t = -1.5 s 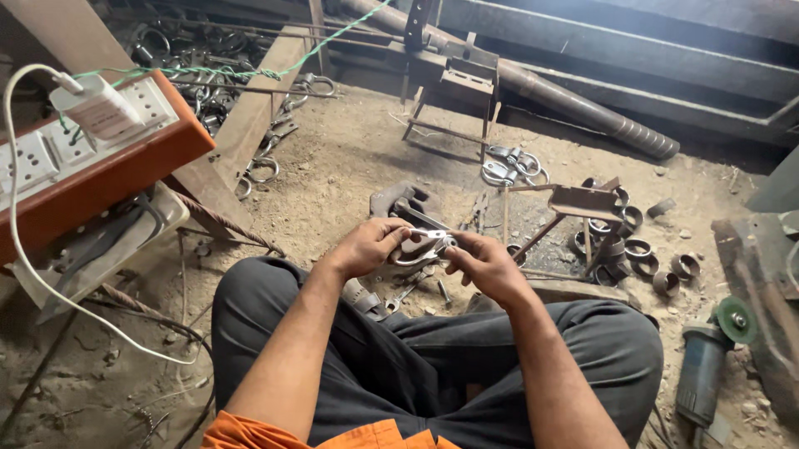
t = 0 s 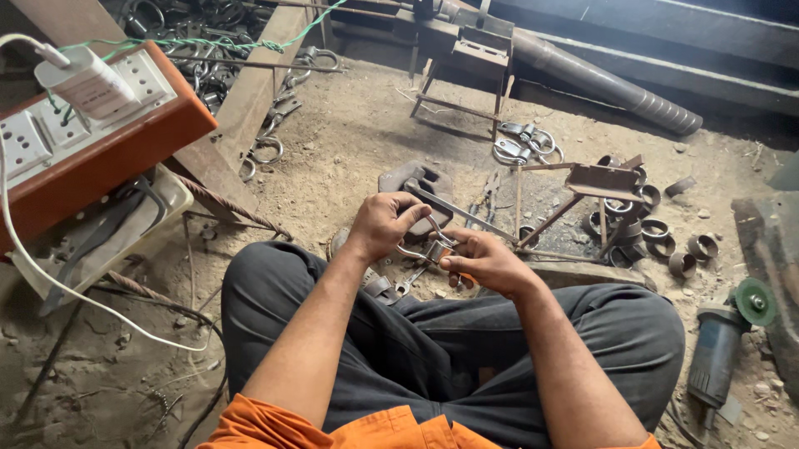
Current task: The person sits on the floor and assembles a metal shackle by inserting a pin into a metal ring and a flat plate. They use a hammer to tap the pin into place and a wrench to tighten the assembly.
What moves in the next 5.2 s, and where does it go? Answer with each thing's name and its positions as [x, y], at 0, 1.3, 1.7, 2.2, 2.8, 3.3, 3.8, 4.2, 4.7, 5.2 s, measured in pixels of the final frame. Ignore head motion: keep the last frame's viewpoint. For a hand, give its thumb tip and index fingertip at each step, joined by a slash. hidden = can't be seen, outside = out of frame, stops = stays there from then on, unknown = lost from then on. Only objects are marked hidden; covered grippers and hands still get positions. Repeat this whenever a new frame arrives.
silver U-shaped shackle ring: [417, 237] [414, 233] [397, 214] [414, 219] [424, 218] [404, 195] [396, 197] [392, 205] [398, 198] [389, 192]
flat metal plate with rolled sleeve: [447, 261] [446, 255] [446, 261] [443, 288] stops
ball-peen hammer: [459, 212] [459, 212] [459, 212] [459, 212] [446, 193] [446, 209] [438, 177] [419, 207] [671, 161] [480, 167]
left hand: [429, 210]/[424, 210] [427, 205]/[422, 209] [399, 187]/[398, 194] [413, 198]/[415, 202] [414, 214]/[416, 221] [396, 204]/[392, 206] [389, 205]/[387, 207] [392, 209]/[389, 203] [385, 205]/[385, 211] [379, 202]/[379, 206]
right hand: [439, 263]/[431, 237] [436, 260]/[429, 250] [445, 273]/[445, 250] [458, 215]/[438, 217] [468, 214]/[463, 219] [464, 235]/[468, 232] [455, 220]/[449, 240] [437, 237]/[439, 260] [679, 188]/[621, 205] [499, 215]/[486, 238]

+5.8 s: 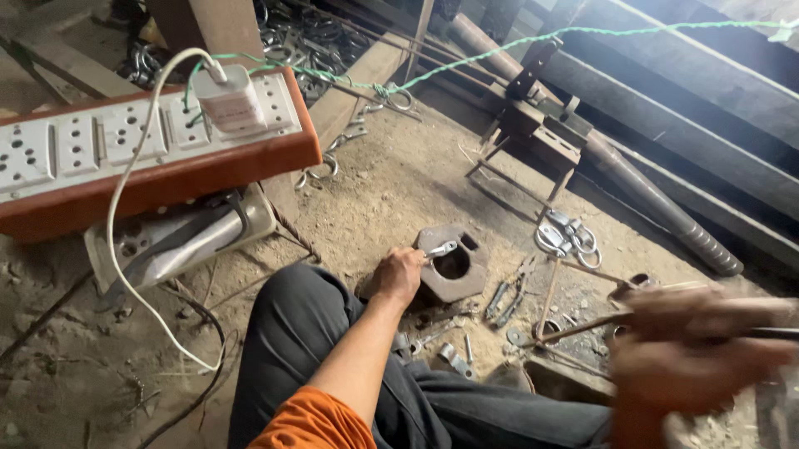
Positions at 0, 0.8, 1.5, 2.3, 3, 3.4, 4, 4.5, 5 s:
silver U-shaped shackle ring: [437, 252] [444, 267] [434, 281] [441, 260] [446, 269] [465, 297] [467, 309] [465, 313] [458, 316]
flat metal plate with rolled sleeve: [454, 360] [454, 360] [454, 360] [454, 360] [453, 357] [511, 320] [509, 335] [501, 337] [480, 335]
ball-peen hammer: [755, 332] [524, 302] [625, 313] [466, 294] [487, 299] stops
left hand: [421, 258]/[421, 262] [432, 265]/[437, 274] [425, 284]/[422, 285] [425, 250]/[435, 250] [460, 257]/[457, 255] [475, 302]/[474, 289] [477, 307]/[475, 300] [473, 311]/[470, 298] [474, 320]/[474, 302]
right hand: [607, 326]/[601, 316] [519, 340]/[510, 356] [562, 353]/[535, 342] [475, 319]/[481, 314] [449, 374]/[455, 359] [494, 331]/[505, 309] [490, 342]/[495, 319] [482, 345]/[489, 321] [466, 346]/[472, 313]

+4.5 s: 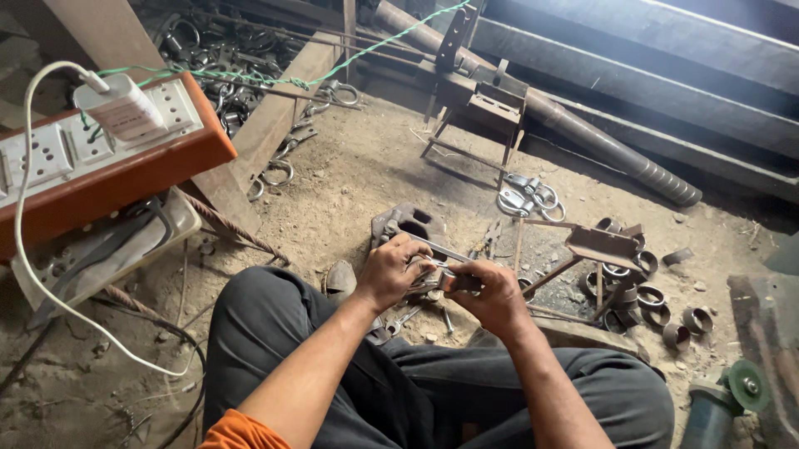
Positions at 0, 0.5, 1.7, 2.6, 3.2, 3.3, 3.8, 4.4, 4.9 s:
silver U-shaped shackle ring: [426, 268] [421, 272] [431, 248] [431, 250] [441, 257] stops
flat metal plate with rolled sleeve: [459, 282] [441, 285] [422, 311] [412, 309] [415, 316] [417, 316] [422, 316] [415, 318] [415, 311]
left hand: [432, 264]/[428, 253] [435, 273]/[432, 256] [399, 228]/[414, 255] [407, 241]/[411, 273] [429, 238]/[428, 269] [432, 238]/[424, 274] [427, 247]/[436, 271] [426, 244]/[427, 272] [429, 236]/[426, 264]
right hand: [448, 295]/[450, 271] [433, 299]/[435, 268] [417, 300]/[423, 268] [432, 285]/[430, 272] [464, 256]/[447, 276] [464, 256]/[448, 277] [470, 257]/[450, 275] [438, 279]/[437, 276] [423, 293]/[433, 281]

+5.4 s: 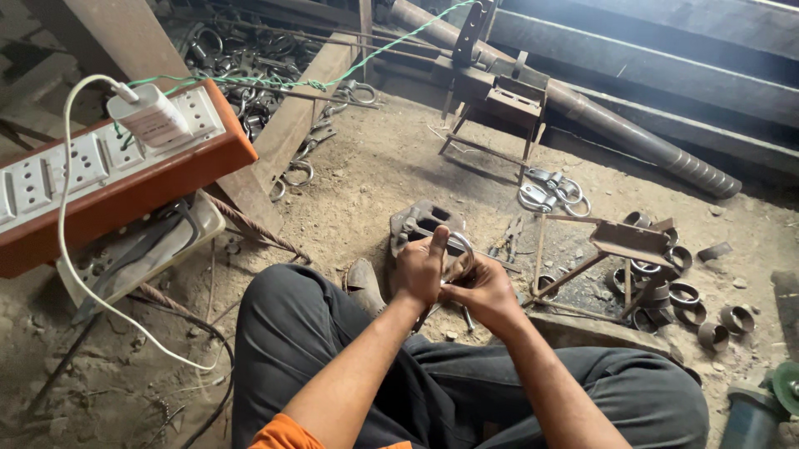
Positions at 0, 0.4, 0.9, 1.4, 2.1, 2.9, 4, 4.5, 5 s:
silver U-shaped shackle ring: [456, 253] [454, 256] [454, 267] [483, 264] [484, 263] [478, 263] [461, 283] [467, 274] [421, 240]
flat metal plate with rolled sleeve: [428, 308] [427, 310] [428, 309] [461, 280] [462, 282] [442, 319] stops
left hand: [442, 230]/[440, 261] [440, 229]/[439, 268] [455, 248]/[453, 258] [468, 276]/[470, 267] [474, 290]/[473, 283] [472, 272]/[480, 257] [469, 260]/[472, 270] [458, 268]/[458, 262] [417, 246]/[414, 235]
right hand: [440, 289]/[449, 282] [474, 258]/[455, 276] [463, 259]/[451, 268] [504, 252]/[491, 262] [509, 244]/[500, 253] [497, 242]/[480, 250] [484, 261]/[478, 262] [497, 247]/[477, 250] [470, 264]/[486, 244]

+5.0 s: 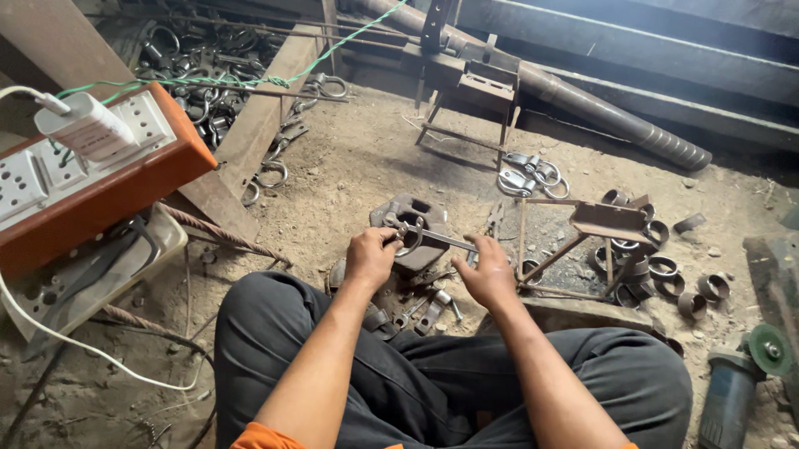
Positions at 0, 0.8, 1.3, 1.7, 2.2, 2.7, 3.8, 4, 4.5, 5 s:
silver U-shaped shackle ring: [404, 237] [395, 236] [393, 239] [393, 235] [392, 237] [396, 232] [411, 230] [418, 227] [449, 269] [460, 259]
ball-peen hammer: [444, 239] [434, 230] [420, 258] [412, 265] [411, 261] [414, 263] [454, 226] [454, 237] [480, 226] [497, 242]
left hand: [401, 243]/[397, 232] [389, 247]/[385, 239] [387, 247]/[385, 246] [387, 244]/[386, 243] [377, 242]/[383, 242] [378, 238]/[384, 240] [401, 230]/[404, 238] [405, 227]/[410, 235] [435, 262]/[438, 254] [452, 256]/[456, 260]
right hand: [455, 258]/[470, 236] [455, 254]/[454, 252] [450, 283]/[450, 279] [440, 290]/[444, 282] [438, 286]/[440, 278] [435, 289]/[437, 286] [457, 265]/[452, 265] [453, 270]/[453, 277] [468, 265]/[467, 259] [490, 255]/[482, 255]

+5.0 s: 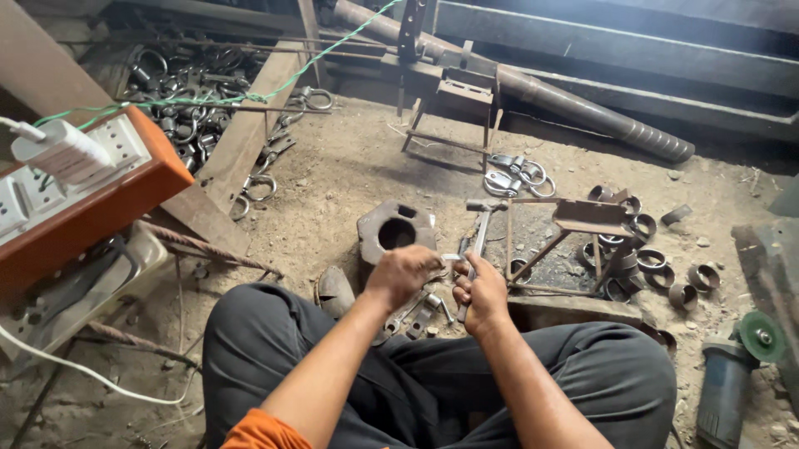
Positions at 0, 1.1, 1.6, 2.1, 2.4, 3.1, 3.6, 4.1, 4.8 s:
silver U-shaped shackle ring: [443, 261] [442, 222] [441, 224] [438, 224] [443, 221] [421, 212] [391, 239] [391, 243] [393, 249]
flat metal plate with rolled sleeve: [424, 316] [424, 316] [424, 316] [424, 316] [424, 316] [424, 316] [424, 316] [428, 302] [432, 261]
ball-peen hammer: [478, 242] [512, 208] [541, 203] [568, 192] [505, 214] [461, 251] [470, 267] stops
left hand: [434, 258]/[439, 262] [441, 222]/[434, 230] [437, 222]/[436, 226] [433, 227]/[427, 234] [433, 226]/[433, 227] [399, 212]/[406, 208] [394, 255]/[397, 236] [379, 230]/[390, 242] [388, 229]/[389, 240]
right hand: [474, 256]/[466, 256] [504, 253]/[491, 255] [528, 252]/[508, 257] [535, 252]/[519, 264] [507, 254]/[501, 269] [481, 277]/[487, 269] [419, 299]/[434, 275] [429, 289]/[435, 283] [416, 277]/[432, 247]

